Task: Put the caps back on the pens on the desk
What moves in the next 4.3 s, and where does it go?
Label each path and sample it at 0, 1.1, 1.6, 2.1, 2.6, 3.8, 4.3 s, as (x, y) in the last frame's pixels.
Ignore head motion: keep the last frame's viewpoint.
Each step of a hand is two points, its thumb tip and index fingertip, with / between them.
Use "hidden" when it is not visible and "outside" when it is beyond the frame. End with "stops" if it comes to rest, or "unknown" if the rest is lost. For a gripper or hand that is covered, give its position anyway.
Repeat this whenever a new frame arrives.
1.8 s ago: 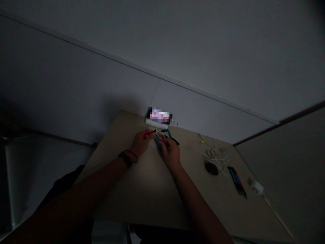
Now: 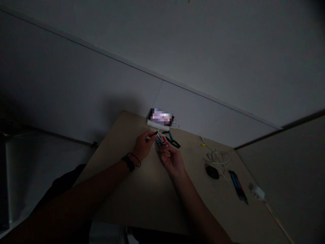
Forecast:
red pen barrel: (166, 142) (174, 141) (174, 138) (176, 139) (174, 139) (171, 143) (168, 142)
black pen grip with white refill: (152, 134) (160, 144) (161, 142) (161, 143) (161, 145) (160, 143) (155, 142)
left hand: (157, 136)/(157, 136) (164, 147)/(166, 146) (164, 144)/(164, 143) (164, 147)/(166, 146) (163, 149)/(164, 147) (162, 145)/(163, 144) (162, 145)/(162, 143)
right hand: (167, 144)/(167, 145) (174, 140)/(171, 139) (181, 137)/(180, 135) (179, 138)/(176, 135) (172, 140)/(170, 136) (169, 143)/(169, 140) (168, 142)/(167, 141)

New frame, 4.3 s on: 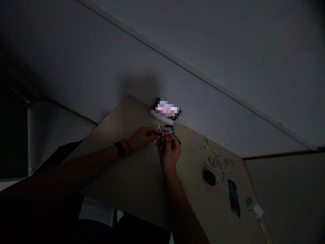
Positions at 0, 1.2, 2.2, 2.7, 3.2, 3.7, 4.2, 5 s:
red pen barrel: (168, 137) (169, 138) (178, 139) (175, 140) (171, 140) stops
right hand: (167, 137)/(167, 136) (173, 138)/(174, 139) (182, 140)/(181, 139) (179, 140)/(177, 139) (172, 137)/(168, 138) (169, 137)/(164, 137) stops

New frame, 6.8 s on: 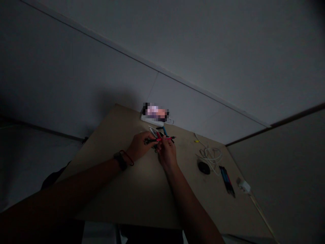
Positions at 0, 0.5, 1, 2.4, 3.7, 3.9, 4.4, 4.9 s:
red pen barrel: (166, 139) (170, 137) (172, 136) (171, 136) (164, 134) (163, 135) (163, 136) (167, 133)

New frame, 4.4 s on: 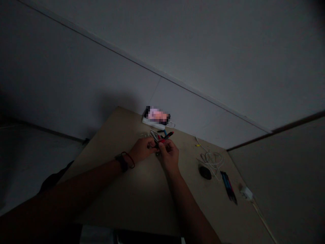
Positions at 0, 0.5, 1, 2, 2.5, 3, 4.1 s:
left hand: (159, 150)/(153, 150) (159, 148)/(159, 150) (159, 150)/(158, 152) (159, 148)/(158, 147) (160, 148)/(160, 151) stops

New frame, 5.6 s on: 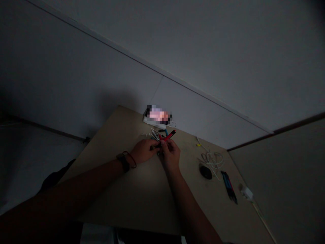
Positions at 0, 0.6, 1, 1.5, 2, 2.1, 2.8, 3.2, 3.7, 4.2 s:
left hand: (158, 150)/(159, 151) (158, 150)/(157, 151) (158, 149)/(160, 149) (158, 147)/(162, 147) (158, 148)/(162, 145) (158, 148)/(162, 144) (159, 148)/(162, 146) (159, 148)/(162, 147) (159, 148)/(161, 147) (159, 149)/(158, 149)

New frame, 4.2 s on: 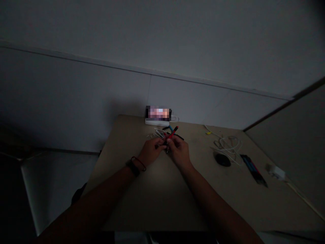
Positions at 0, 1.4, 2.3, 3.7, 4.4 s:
red pen barrel: (172, 134) (176, 135) (175, 137) (186, 129) (180, 122)
left hand: (166, 147)/(165, 148) (161, 136)/(161, 144) (167, 143)/(163, 152) (161, 137)/(165, 145) (161, 136)/(165, 145)
right hand: (167, 139)/(165, 139) (173, 135)/(170, 139) (179, 133)/(182, 126) (187, 129)/(188, 129) (181, 126)/(181, 126)

